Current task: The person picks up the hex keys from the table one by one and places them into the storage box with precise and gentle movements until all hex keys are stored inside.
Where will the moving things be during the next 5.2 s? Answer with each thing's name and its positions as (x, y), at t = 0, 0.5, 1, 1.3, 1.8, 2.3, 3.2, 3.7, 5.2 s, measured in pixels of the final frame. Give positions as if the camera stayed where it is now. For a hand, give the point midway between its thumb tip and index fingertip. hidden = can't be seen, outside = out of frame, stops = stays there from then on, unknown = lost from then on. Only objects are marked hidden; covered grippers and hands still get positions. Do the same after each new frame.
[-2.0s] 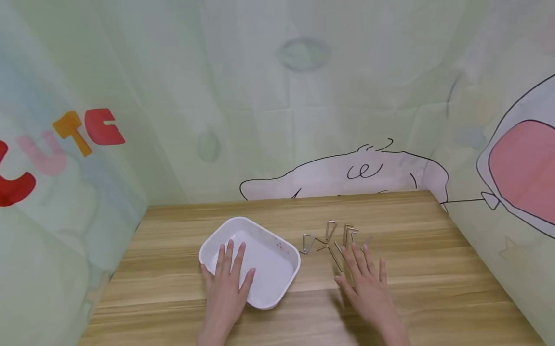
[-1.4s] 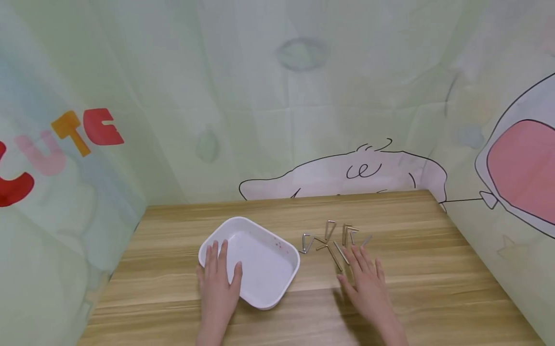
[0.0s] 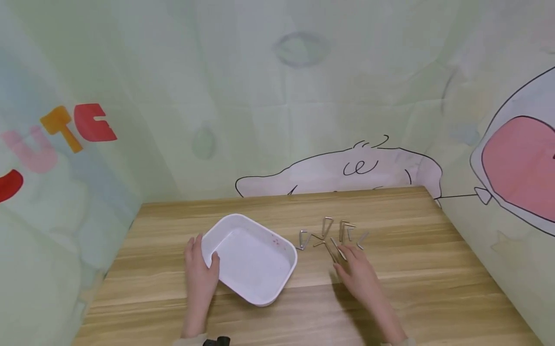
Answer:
large brass-toned hex key: (330, 251) (330, 251) (330, 251) (329, 249) (329, 249) (328, 251) (322, 246) (318, 243) (284, 253)
right hand: (325, 253) (320, 252) (319, 256) (319, 256) (322, 257) (324, 261) (318, 254) (311, 251) (285, 263)

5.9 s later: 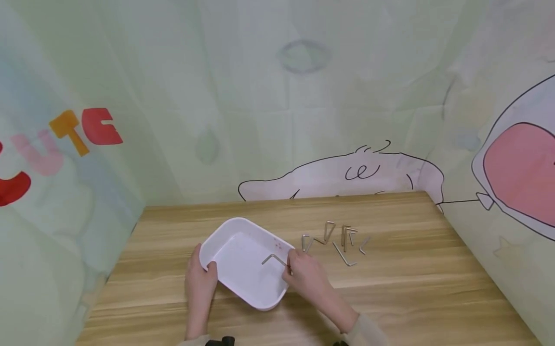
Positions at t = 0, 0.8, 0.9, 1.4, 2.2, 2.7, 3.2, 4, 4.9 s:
large brass-toned hex key: (279, 259) (264, 264) stops
right hand: (279, 267) (266, 267) (265, 267) (261, 265) (259, 262) (257, 263) (256, 265) (272, 260) (287, 256)

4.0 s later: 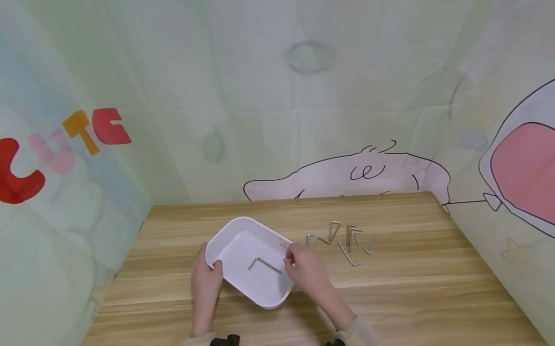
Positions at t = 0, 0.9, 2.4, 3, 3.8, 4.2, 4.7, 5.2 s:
large silver hex key: (348, 256) (348, 256) (348, 256) (342, 250) stops
right hand: (277, 259) (292, 255) (327, 250) stops

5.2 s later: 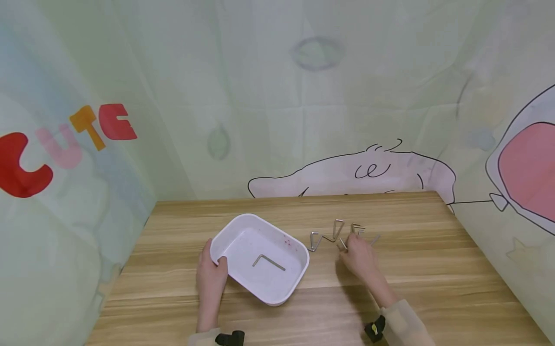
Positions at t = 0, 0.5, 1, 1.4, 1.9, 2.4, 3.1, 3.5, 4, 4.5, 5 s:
large silver hex key: (344, 246) (340, 242) (330, 241) (322, 241) (309, 242) (297, 246) (280, 256) (275, 263) (270, 271) (267, 277) (265, 281)
right hand: (335, 250) (330, 245) (322, 244) (313, 244) (301, 247) (290, 250) (275, 257) (268, 261) (264, 268) (261, 274) (261, 274)

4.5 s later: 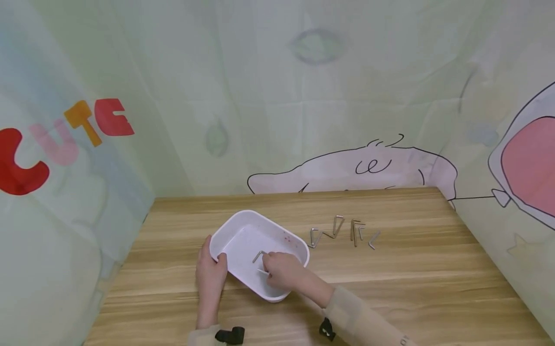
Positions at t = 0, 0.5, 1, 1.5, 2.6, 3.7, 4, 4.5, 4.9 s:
right hand: (261, 271) (261, 271) (261, 272) (266, 268) (280, 265) (306, 258) (313, 260) (324, 259) (336, 255)

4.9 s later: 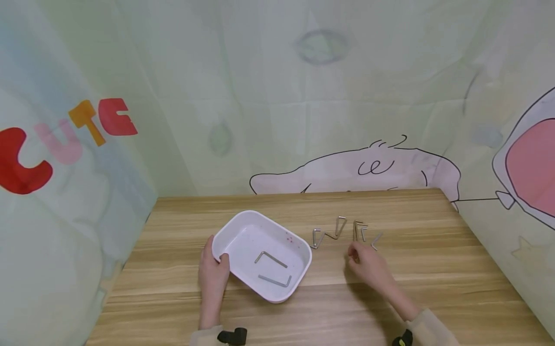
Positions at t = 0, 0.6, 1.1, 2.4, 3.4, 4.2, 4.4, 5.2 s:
small silver hex key: (376, 241) hidden hidden (372, 243) (371, 236) (370, 233) (366, 232) (345, 230)
right hand: (338, 256) (350, 248) (359, 240) (367, 241) (360, 242) (357, 237) (356, 237) (336, 234)

